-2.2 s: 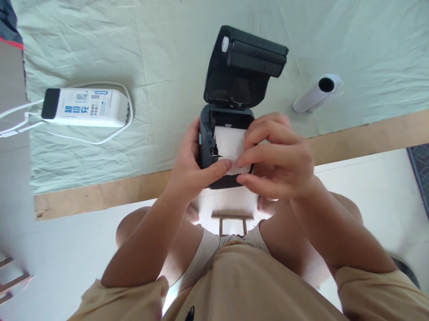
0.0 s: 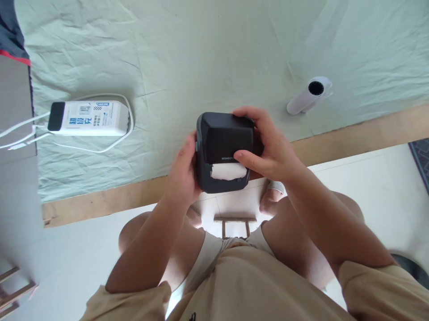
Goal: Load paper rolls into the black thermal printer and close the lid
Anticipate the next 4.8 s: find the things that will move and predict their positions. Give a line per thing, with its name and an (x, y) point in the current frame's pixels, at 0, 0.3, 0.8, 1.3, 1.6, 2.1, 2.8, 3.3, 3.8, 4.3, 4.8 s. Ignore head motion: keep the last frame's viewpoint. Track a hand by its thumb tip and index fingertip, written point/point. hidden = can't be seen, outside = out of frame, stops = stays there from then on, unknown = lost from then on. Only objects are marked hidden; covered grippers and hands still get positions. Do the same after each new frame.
white paper roll with narrow core: (229, 170) (228, 167) (230, 159) (234, 154) (322, 81) (262, 114) stops
white paper roll with wide black core: (307, 96) (307, 96) (307, 96) (307, 96) (307, 96) (307, 96) (294, 97) (295, 104) (265, 123) (225, 150) (226, 151)
left hand: (196, 132)/(214, 132) (192, 132)/(205, 139) (198, 130)/(210, 139) (205, 131)/(221, 134) (198, 135)/(214, 131) (199, 135)/(212, 133) (197, 134)/(213, 132) (198, 135)/(214, 132) (205, 137)/(215, 131) (213, 148)/(216, 131) (229, 171)/(204, 122)
right hand: (231, 156)/(230, 116) (231, 158)/(230, 115) (243, 141)/(249, 123) (240, 153)/(226, 137) (294, 103)/(297, 70) (250, 125)/(259, 103) (287, 114)/(292, 87) (284, 113)/(290, 83) unknown

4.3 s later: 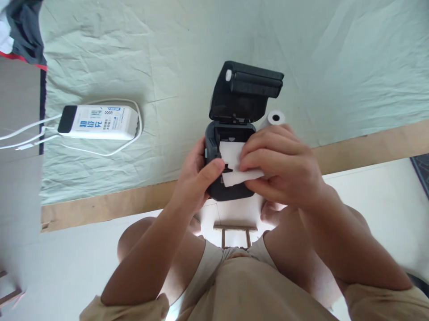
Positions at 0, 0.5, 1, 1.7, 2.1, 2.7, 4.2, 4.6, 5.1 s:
white paper roll with narrow core: (272, 121) (272, 121) (272, 121) (272, 121) (272, 121) (272, 121) (272, 121) (268, 138) (294, 123)
white paper roll with wide black core: (235, 157) (235, 158) (240, 174) (239, 174) (245, 155) hidden (301, 115) stops
left hand: (224, 155)/(225, 138) (238, 178)/(212, 128) (229, 156)/(227, 137) (206, 138)/(216, 147) (213, 138)/(226, 141) (216, 145)/(226, 145) (215, 146)/(226, 143) stops
right hand: (244, 165)/(243, 172) (274, 141)/(287, 110) (246, 155)/(279, 165) (248, 161)/(282, 149) (263, 130)/(274, 138) unknown

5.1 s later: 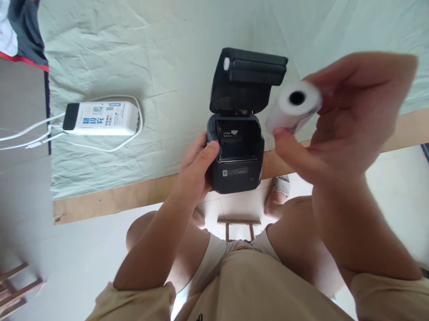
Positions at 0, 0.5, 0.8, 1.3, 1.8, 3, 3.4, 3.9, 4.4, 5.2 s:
white paper roll with narrow core: (293, 107) (244, 131) (238, 134) (237, 150) (236, 153) (243, 172) (243, 172) (245, 173) (237, 166) (238, 149)
left hand: (214, 138)/(227, 132) (216, 137)/(227, 130) (216, 138)/(227, 133) (218, 137)/(226, 137) (220, 137)/(226, 136) (230, 156)/(218, 122) (226, 144)/(221, 123) (205, 129)/(225, 121) (195, 129)/(210, 142) (210, 127)/(219, 145)
right hand: (271, 135)/(289, 92) (255, 131)/(247, 136) (249, 133)/(248, 143) (247, 156)/(251, 171) (245, 163)/(248, 179) (245, 146)/(240, 117) (243, 152)/(239, 117) (246, 152)/(242, 114) (242, 157)/(240, 115) (245, 143)/(237, 136)

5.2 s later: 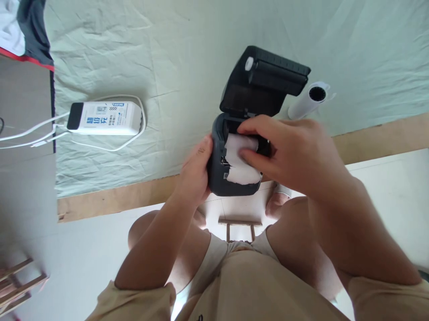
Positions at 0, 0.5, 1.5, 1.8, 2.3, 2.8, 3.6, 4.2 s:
white paper roll with narrow core: (241, 150) (324, 92) (272, 116) stops
white paper roll with wide black core: (309, 101) (309, 101) (309, 101) (307, 101) (308, 103) (307, 105) (341, 81) (235, 140)
left hand: (213, 127)/(222, 146) (197, 124)/(226, 134) (200, 123)/(225, 136) (199, 122)/(225, 138) (202, 123)/(224, 140) (205, 127)/(220, 143) (210, 130)/(223, 140) (225, 143)/(229, 133)
right hand: (249, 144)/(240, 137) (297, 105)/(301, 89) (314, 106)/(327, 76) (293, 116)/(308, 78) (285, 117)/(300, 94) (284, 121)/(300, 90) (304, 105)/(344, 46) (249, 136)/(246, 146)

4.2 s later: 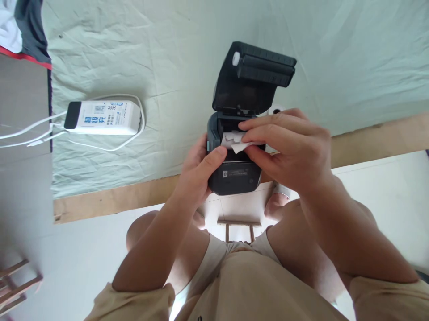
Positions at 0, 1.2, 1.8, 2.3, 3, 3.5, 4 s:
white paper roll with wide black core: (236, 141) (241, 150) (244, 174) (241, 173) (241, 173) (240, 171) (243, 156)
left hand: (225, 143)/(229, 133) (241, 176)/(219, 122) (236, 167)/(225, 127) (229, 151)/(228, 133) (205, 132)/(215, 142) (202, 132)/(211, 152) (204, 131)/(215, 143)
right hand: (249, 136)/(246, 147) (279, 129)/(292, 85) (254, 145)/(289, 158) (249, 152)/(281, 159) (260, 144)/(276, 164) (252, 157)/(282, 161) (270, 133)/(306, 150)

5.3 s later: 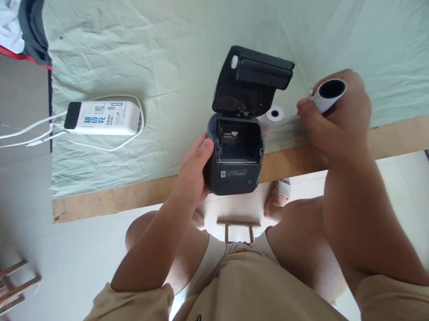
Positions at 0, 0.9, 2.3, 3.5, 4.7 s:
white paper roll with narrow core: (271, 117) (272, 123) (238, 143) (241, 172) (236, 168)
left hand: (209, 134)/(225, 136) (212, 134)/(227, 137) (224, 141)/(228, 133) (240, 172)/(217, 123) (204, 135)/(214, 137)

